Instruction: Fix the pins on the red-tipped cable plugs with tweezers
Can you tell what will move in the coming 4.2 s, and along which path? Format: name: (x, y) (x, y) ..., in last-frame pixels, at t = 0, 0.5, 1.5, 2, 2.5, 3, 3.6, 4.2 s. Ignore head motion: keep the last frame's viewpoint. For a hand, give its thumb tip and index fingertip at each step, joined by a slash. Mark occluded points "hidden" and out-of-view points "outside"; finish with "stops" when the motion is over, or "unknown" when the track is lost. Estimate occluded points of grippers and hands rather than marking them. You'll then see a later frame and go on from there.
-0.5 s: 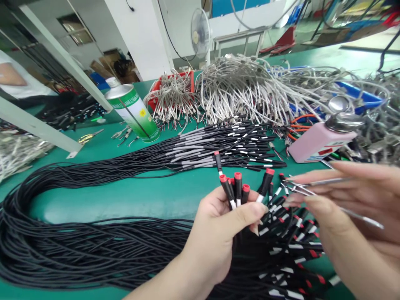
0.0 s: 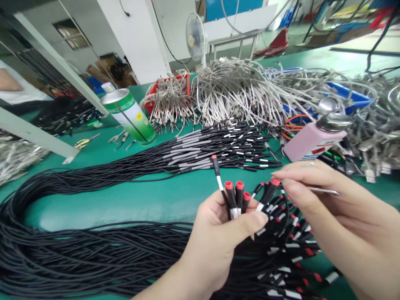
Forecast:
bunch of black cables with red-tipped plugs: (239, 202) (240, 205) (245, 196) (235, 199) (229, 197) (227, 195) stops
metal clipper-style tweezers: (310, 186) (310, 182) (296, 190) (282, 191) (293, 191) (285, 211) (300, 207) (286, 212)
left hand: (269, 214)/(251, 205) (268, 214)/(256, 208) (263, 202)/(263, 198) (281, 231)/(265, 216) (271, 220)/(251, 204) (269, 220)/(247, 202) (259, 205)/(253, 203) (257, 206)/(254, 206)
right hand: (290, 188)/(279, 174) (287, 192)/(279, 188) (272, 201)/(272, 208) (269, 188)/(261, 197) (285, 190)/(291, 157) (279, 219)/(292, 196) (287, 213)/(303, 189) (277, 217)/(292, 195)

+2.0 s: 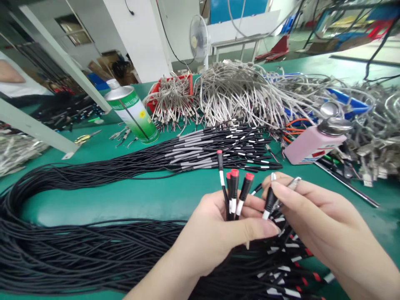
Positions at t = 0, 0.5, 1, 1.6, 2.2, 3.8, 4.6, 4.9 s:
bunch of black cables with red-tipped plugs: (239, 197) (234, 194) (231, 193) (228, 191) (230, 192) (256, 206) (246, 188) (241, 185)
metal clipper-style tweezers: (286, 190) (297, 189) (289, 209) (304, 205) (290, 210) (289, 188) (292, 199) (293, 205)
left hand: (286, 228)/(269, 214) (275, 217)/(255, 202) (273, 217)/(250, 200) (264, 202)/(257, 201) (262, 204)/(258, 204) (278, 215)/(274, 236) (269, 206)/(259, 198) (262, 201)/(256, 193)
right hand: (273, 187)/(265, 196) (289, 189)/(295, 157) (282, 217)/(296, 194) (290, 211)/(306, 188) (281, 215)/(296, 193) (273, 194)/(264, 202) unknown

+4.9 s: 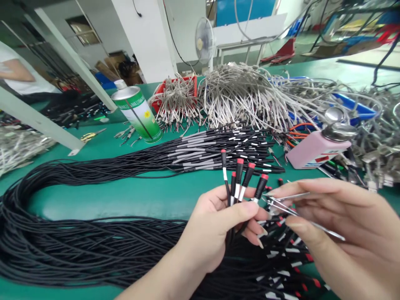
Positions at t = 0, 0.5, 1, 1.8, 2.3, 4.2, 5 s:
bunch of black cables with red-tipped plugs: (242, 187) (243, 189) (244, 190) (240, 192) (246, 192) (259, 196) (264, 203)
metal clipper-style tweezers: (294, 208) (290, 209) (294, 210) (288, 217) (298, 201) (298, 184) (301, 192)
left hand: (263, 203)/(257, 196) (266, 208)/(257, 198) (270, 211)/(259, 205) (279, 222)/(253, 203) (277, 219)/(258, 208) (271, 208)/(271, 208) (282, 221)/(275, 216)
right hand: (282, 212)/(303, 185) (280, 214)/(298, 191) (283, 222)/(298, 199) (276, 230)/(294, 204) (286, 200)/(298, 177) (277, 185)/(280, 195) (284, 188)/(267, 186)

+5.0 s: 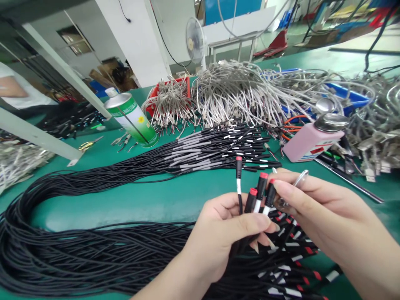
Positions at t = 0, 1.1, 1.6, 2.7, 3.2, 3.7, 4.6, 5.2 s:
bunch of black cables with red-tipped plugs: (258, 200) (242, 195) stops
metal clipper-style tweezers: (292, 187) (282, 207) (286, 206) (287, 202) (285, 205) (283, 208) (295, 210) (286, 207)
left hand: (275, 218)/(268, 213) (263, 214)/(253, 198) (263, 211)/(255, 204) (255, 201)/(257, 204) (249, 195)/(250, 199) (254, 201)/(255, 196) (259, 203)/(255, 201) (255, 201)/(261, 211)
right hand: (275, 184)/(260, 183) (270, 216)/(290, 194) (279, 216)/(294, 200) (279, 206)/(295, 193) unknown

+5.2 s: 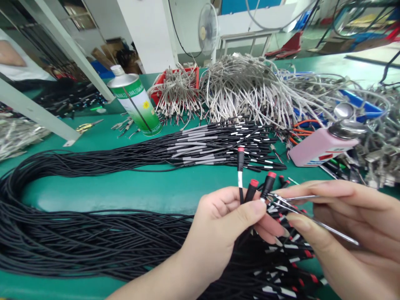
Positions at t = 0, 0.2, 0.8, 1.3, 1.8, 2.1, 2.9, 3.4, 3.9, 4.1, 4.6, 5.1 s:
bunch of black cables with red-tipped plugs: (254, 190) (255, 190) (254, 194) (265, 200) (260, 198) (263, 201) (257, 194) (253, 193) (257, 192) (255, 189) (257, 191) (258, 191)
metal clipper-style tweezers: (300, 209) (302, 209) (312, 199) (307, 190) (301, 190) (304, 192) (301, 214) (288, 213) (291, 210) (307, 215) (296, 213) (295, 214)
left hand: (269, 199)/(274, 210) (270, 201)/(278, 213) (280, 209)/(269, 194) (284, 215)/(263, 209) (276, 212)/(257, 210) (283, 218)/(262, 211) (275, 209)/(258, 200) (274, 209)/(254, 203) (278, 210)/(262, 207) (273, 205)/(260, 202) (266, 200)/(263, 201) (269, 202)/(266, 203)
right hand: (287, 217)/(311, 194) (292, 218)/(315, 198) (294, 202)/(327, 173) (282, 194)/(272, 192) (279, 190)/(265, 193) (282, 191)/(271, 202) (285, 222)/(309, 198) (270, 223)/(286, 197) (281, 219)/(302, 201) (284, 222)/(313, 201) (278, 220)/(310, 197) (279, 222)/(292, 197)

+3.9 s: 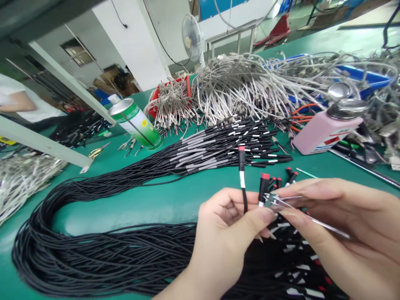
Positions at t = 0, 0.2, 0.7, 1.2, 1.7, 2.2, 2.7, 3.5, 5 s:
bunch of black cables with red-tipped plugs: (256, 194) (254, 191) (256, 193) (257, 193) (277, 195) (280, 203) (272, 198) (279, 204) (270, 198)
metal clipper-style tweezers: (294, 208) (308, 211) (297, 211) (300, 210) (307, 197) (317, 181) (311, 209) (329, 179) (320, 193)
left hand: (278, 210)/(263, 208) (273, 206)/(261, 203) (265, 201)/(263, 202) (269, 203)/(267, 204) (299, 229)/(302, 229) (299, 224)/(281, 203) (284, 216)/(271, 198) (290, 222)/(282, 206) (270, 206)/(285, 204)
right hand: (286, 218)/(302, 197) (289, 221)/(311, 197) (282, 220)/(305, 194) (286, 221)/(293, 193) unknown

